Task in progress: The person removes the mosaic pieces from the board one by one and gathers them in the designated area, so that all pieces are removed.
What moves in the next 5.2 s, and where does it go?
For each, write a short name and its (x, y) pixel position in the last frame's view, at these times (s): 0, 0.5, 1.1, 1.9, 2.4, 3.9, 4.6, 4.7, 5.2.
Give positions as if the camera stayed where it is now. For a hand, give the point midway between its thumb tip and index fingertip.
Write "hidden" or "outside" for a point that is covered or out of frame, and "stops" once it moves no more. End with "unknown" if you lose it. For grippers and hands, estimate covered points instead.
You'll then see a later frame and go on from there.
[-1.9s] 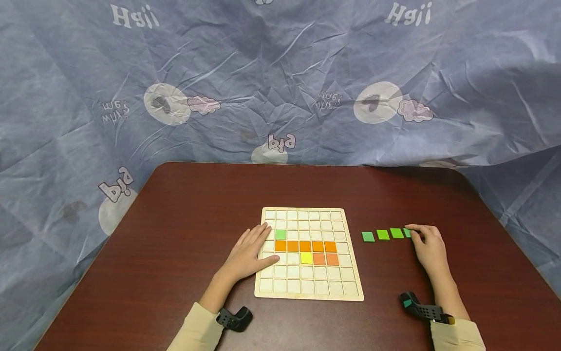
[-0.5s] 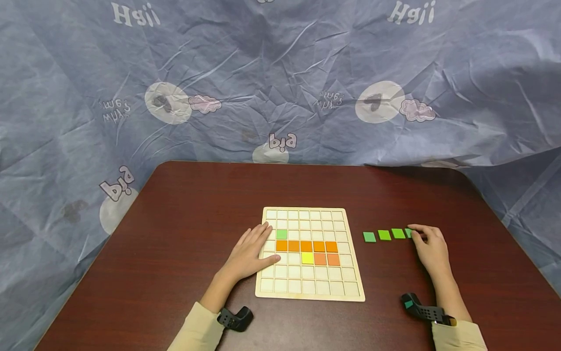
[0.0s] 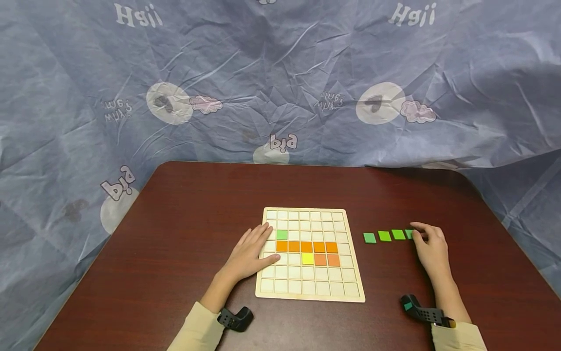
right hand: (420, 227) (407, 221) (358, 220) (294, 224) (289, 225) (288, 233) stops

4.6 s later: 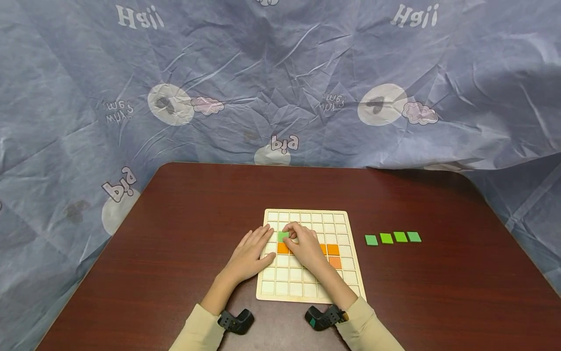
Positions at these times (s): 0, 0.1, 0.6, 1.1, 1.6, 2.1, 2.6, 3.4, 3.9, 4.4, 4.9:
light green square tile: (283, 236) (283, 236) (286, 235) (309, 232) (361, 227) (416, 228) (432, 234) stops
right hand: (289, 235) (289, 236) (291, 234) (315, 230) (367, 224) (421, 224) (438, 230) stops

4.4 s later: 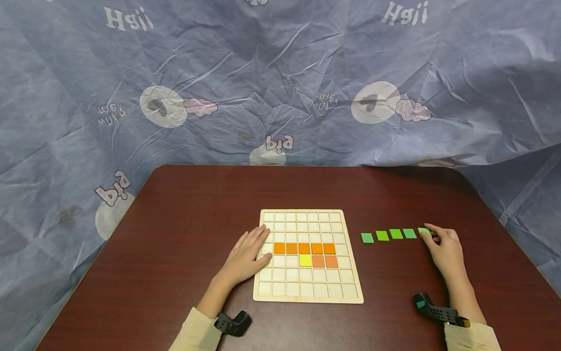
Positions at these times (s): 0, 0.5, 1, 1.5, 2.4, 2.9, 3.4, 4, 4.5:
right hand: (431, 229) (432, 229) (426, 219) (370, 224) (341, 243) (338, 246) (337, 249) stops

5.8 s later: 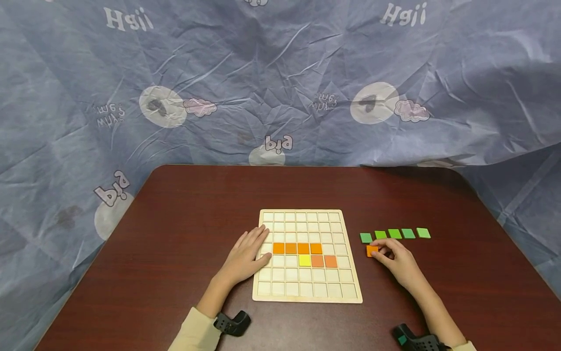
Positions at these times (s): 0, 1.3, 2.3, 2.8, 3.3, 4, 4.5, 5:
right hand: (377, 250) (376, 249) (371, 239) (332, 239) (323, 246) stops

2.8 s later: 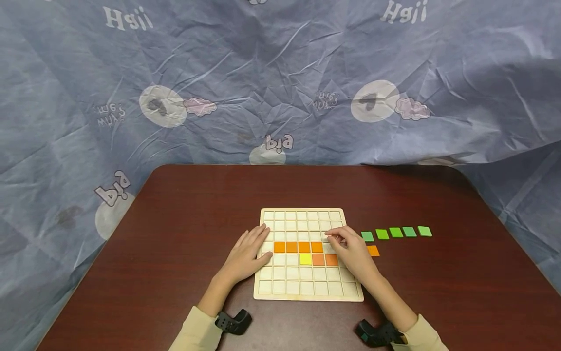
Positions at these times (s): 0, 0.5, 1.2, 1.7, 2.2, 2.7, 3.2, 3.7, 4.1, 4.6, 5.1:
orange square tile: (317, 247) (317, 247) (317, 247) (318, 248) (318, 248) (319, 247) (339, 243) (381, 241) (387, 247) stops
right hand: (333, 238) (324, 245) (322, 248) (321, 247) (322, 247) (323, 246) (342, 240) (385, 238) (392, 243) stops

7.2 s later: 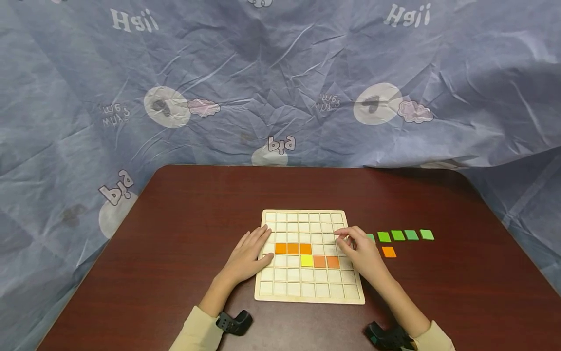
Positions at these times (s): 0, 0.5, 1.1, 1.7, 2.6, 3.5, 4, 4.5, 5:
orange square tile: (305, 249) (305, 249) (305, 249) (306, 248) (306, 249) (307, 248) (307, 248) (311, 245) (345, 244)
right hand: (342, 239) (313, 242) (312, 246) (311, 247) (311, 248) (311, 248) (311, 248) (315, 243) (348, 241)

